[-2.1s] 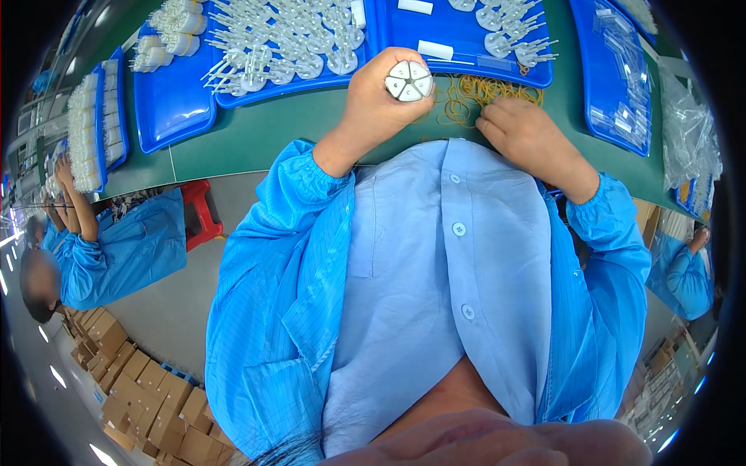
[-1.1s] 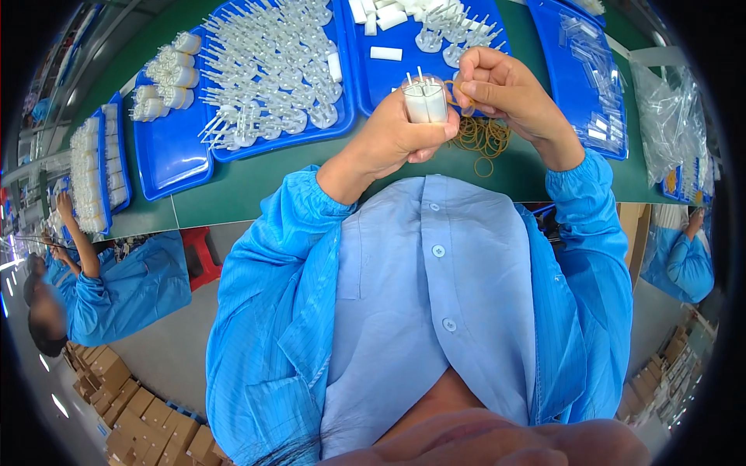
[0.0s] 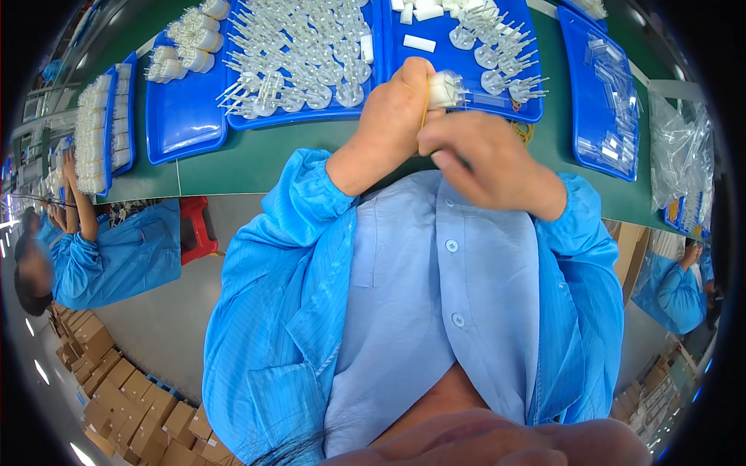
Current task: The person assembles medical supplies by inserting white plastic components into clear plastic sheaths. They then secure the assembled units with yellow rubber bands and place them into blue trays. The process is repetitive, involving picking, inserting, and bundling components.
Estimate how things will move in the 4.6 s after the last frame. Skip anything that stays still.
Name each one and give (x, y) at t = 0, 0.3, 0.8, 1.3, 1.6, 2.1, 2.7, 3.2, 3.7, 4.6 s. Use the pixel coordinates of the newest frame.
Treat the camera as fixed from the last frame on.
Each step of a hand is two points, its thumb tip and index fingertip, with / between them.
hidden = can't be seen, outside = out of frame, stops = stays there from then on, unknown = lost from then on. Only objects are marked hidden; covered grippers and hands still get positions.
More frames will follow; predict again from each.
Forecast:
white cylindrical bundle in clear sheaths: (443, 90) (415, 108) (440, 98) (424, 114) (389, 103) (149, 98) hidden hidden hidden hidden
yellow rubber band: (424, 114) (457, 128) (519, 107) (406, 122) (378, 118) hidden hidden hidden hidden hidden
left hand: (439, 110)/(426, 72) (425, 121)/(440, 103) (465, 129)/(464, 96) (435, 138)/(405, 64) (399, 133)/(380, 68) (161, 95)/(157, 102) (167, 86)/(158, 91) (158, 53)/(152, 42) (175, 57)/(172, 50) (273, 107)/(258, 94)
right hand: (447, 148)/(432, 124) (488, 149)/(486, 127) (473, 133)/(581, 35) (409, 145)/(402, 50) (391, 127)/(381, 57) (462, 88)/(451, 60) (485, 93)/(477, 75) (489, 127)/(489, 114) (496, 115)/(493, 105) (520, 122)/(520, 115)

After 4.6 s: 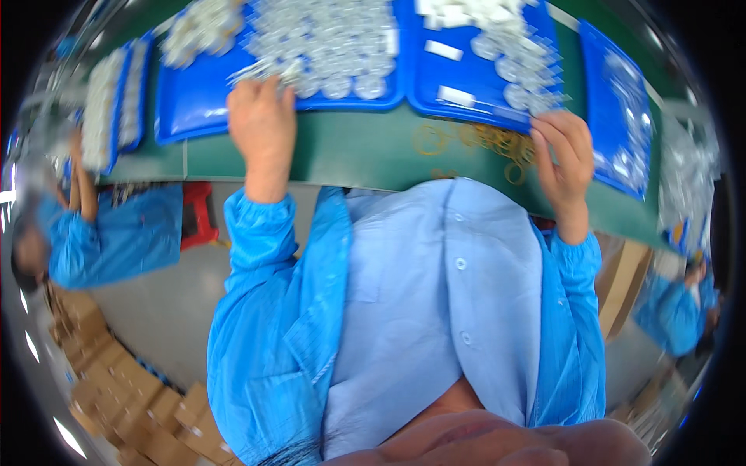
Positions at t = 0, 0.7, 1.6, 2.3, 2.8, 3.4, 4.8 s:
clear round base with white prongs: (519, 97) (528, 91) (420, 52) (471, 73) (480, 79) (484, 89) (426, 55)
white wedge-shaped piece: (443, 50) (443, 50) (449, 46) (546, 87) (537, 90) (520, 100) (455, 56)
left hand: (290, 93)/(276, 79) (498, 113)/(501, 93) (421, 71)/(414, 32) (461, 89)/(461, 52) (471, 99)/(477, 59) (476, 108)/(488, 72) (434, 78)/(418, 33)
right hand: (539, 129)/(541, 122) (529, 99)/(536, 90) (472, 53)/(470, 42) (561, 93)/(551, 76) (553, 94)/(543, 76) (543, 101)/(524, 87) (514, 73)/(506, 59)

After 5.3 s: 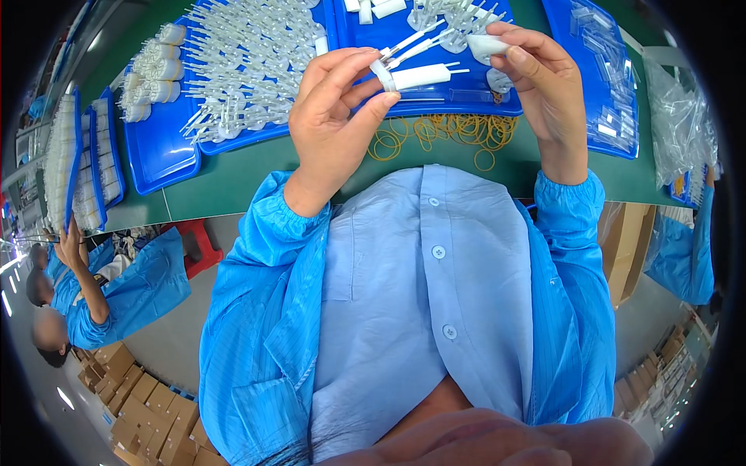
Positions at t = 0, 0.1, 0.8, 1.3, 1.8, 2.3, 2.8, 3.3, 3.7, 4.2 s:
clear round base with white prongs: (385, 77) (388, 78) (401, 87) (403, 88) (407, 91) (409, 91) (416, 96) (365, 93) (337, 96) (348, 94)
white wedge-shaped piece: (421, 77) (424, 80) (434, 92) (435, 93) (441, 97) (443, 98) (421, 97) (400, 97) (373, 88) (383, 87)
white wedge-shaped piece: (487, 48) (490, 52) (477, 65) (472, 71) (460, 74) (458, 76) (449, 89) (398, 89) (367, 79) (377, 79)
left hand: (391, 98)/(379, 53) (394, 100)/(384, 54) (403, 105)/(404, 66) (405, 107)/(409, 69) (410, 113)/(413, 71) (413, 112)/(419, 71) (419, 116)/(424, 75) (384, 112)/(360, 68) (367, 114)/(319, 88) (370, 112)/(331, 85)
right hand: (518, 49)/(501, 35) (520, 53)/(504, 39) (499, 70)/(495, 39) (495, 78)/(492, 46) (494, 87)/(484, 60) (496, 86)/(481, 59) (478, 91)/(471, 74) (443, 47)/(434, 30) (366, 19)/(370, 9) (386, 27)/(382, 17)

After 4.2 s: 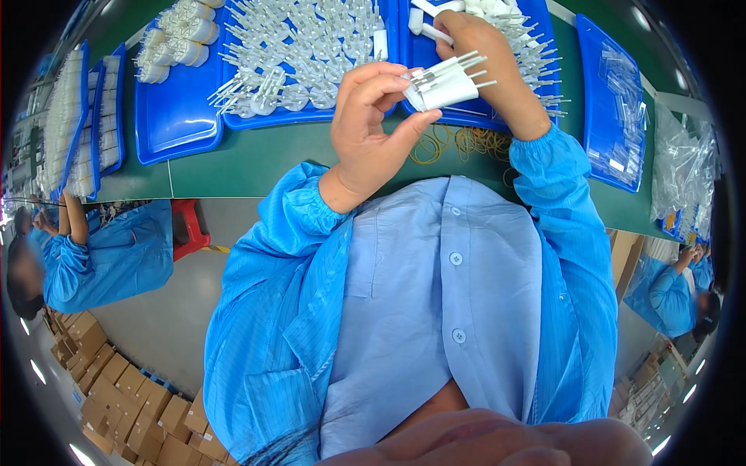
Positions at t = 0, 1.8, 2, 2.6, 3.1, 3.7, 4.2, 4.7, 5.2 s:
clear round base with white prongs: (415, 93) (419, 92) (414, 86) (402, 75) (442, 84) (447, 84) (448, 87) (450, 85) (458, 92)
white wedge-shaped piece: (437, 34) (448, 78) (441, 68) (428, 57) (469, 70) (472, 68) (472, 77) (472, 76) hidden
white wedge-shaped piece: hidden hidden hidden (454, 3) (525, 79) (527, 79) (519, 85) (521, 86) (503, 92)
left hand: (429, 115)/(405, 80) (437, 112)/(430, 77) (433, 111)/(426, 81) (423, 96)/(404, 54) (449, 104)/(449, 62) (452, 103)/(453, 66) (450, 104)/(455, 67) (454, 102)/(457, 63) (461, 112)/(464, 72)
right hand: (444, 35)/(442, 25) (479, 37)/(472, 30) (442, 14)/(439, 10) outside (542, 86)/(531, 67) (549, 84)/(541, 65) (536, 92)/(536, 70) (537, 94)/(541, 74) (528, 96)/(526, 77)

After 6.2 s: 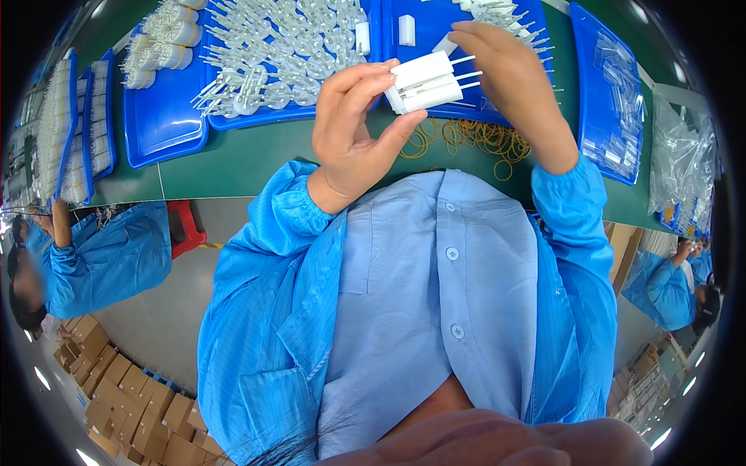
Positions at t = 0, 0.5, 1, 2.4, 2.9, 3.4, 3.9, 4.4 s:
clear round base with white prongs: (395, 96) (385, 82) (429, 85) (436, 83) (436, 86) stops
white wedge-shaped piece: (422, 70) (410, 54) (455, 67) (465, 65) stops
white wedge-shaped piece: (445, 45) (467, 50) (522, 70) (511, 80) (508, 82) (499, 84) (483, 80) (478, 83)
left hand: (414, 111)/(395, 72) (409, 101)/(384, 60) (444, 108)/(435, 69) (449, 106)/(444, 61) (448, 109)/(445, 63) stops
right hand: (476, 55)/(460, 36) (482, 51)/(473, 34) (542, 69)/(533, 54) (530, 82)/(520, 63) (525, 83)/(516, 66) (523, 81)/(509, 63) (510, 87)/(504, 67) (506, 90)/(503, 74)

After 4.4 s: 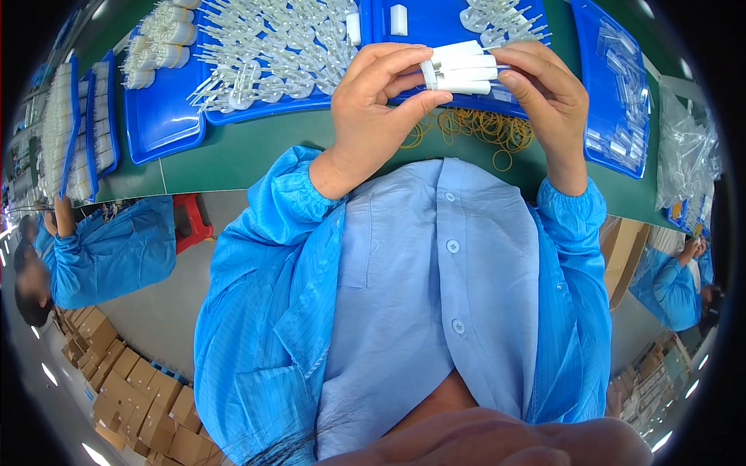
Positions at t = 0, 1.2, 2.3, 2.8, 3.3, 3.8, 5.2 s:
clear round base with white prongs: (429, 75) (421, 67) (458, 65) (442, 57) (426, 49) (429, 54) (445, 41)
clear plastic sheath: hidden hidden hidden (664, 91) (607, 61) hidden hidden
left hand: (441, 98)/(434, 53) (412, 61)/(427, 37) (462, 70)/(466, 40) (432, 54)/(430, 24) (426, 51)/(424, 22) (432, 54)/(431, 24) (453, 56)/(454, 28)
right hand: (498, 75)/(494, 58) (618, 104)/(620, 94) (608, 99)/(611, 91) (665, 97)/(664, 89) (618, 72)/(611, 59) (616, 45)/(617, 34) (652, 103)/(654, 96)

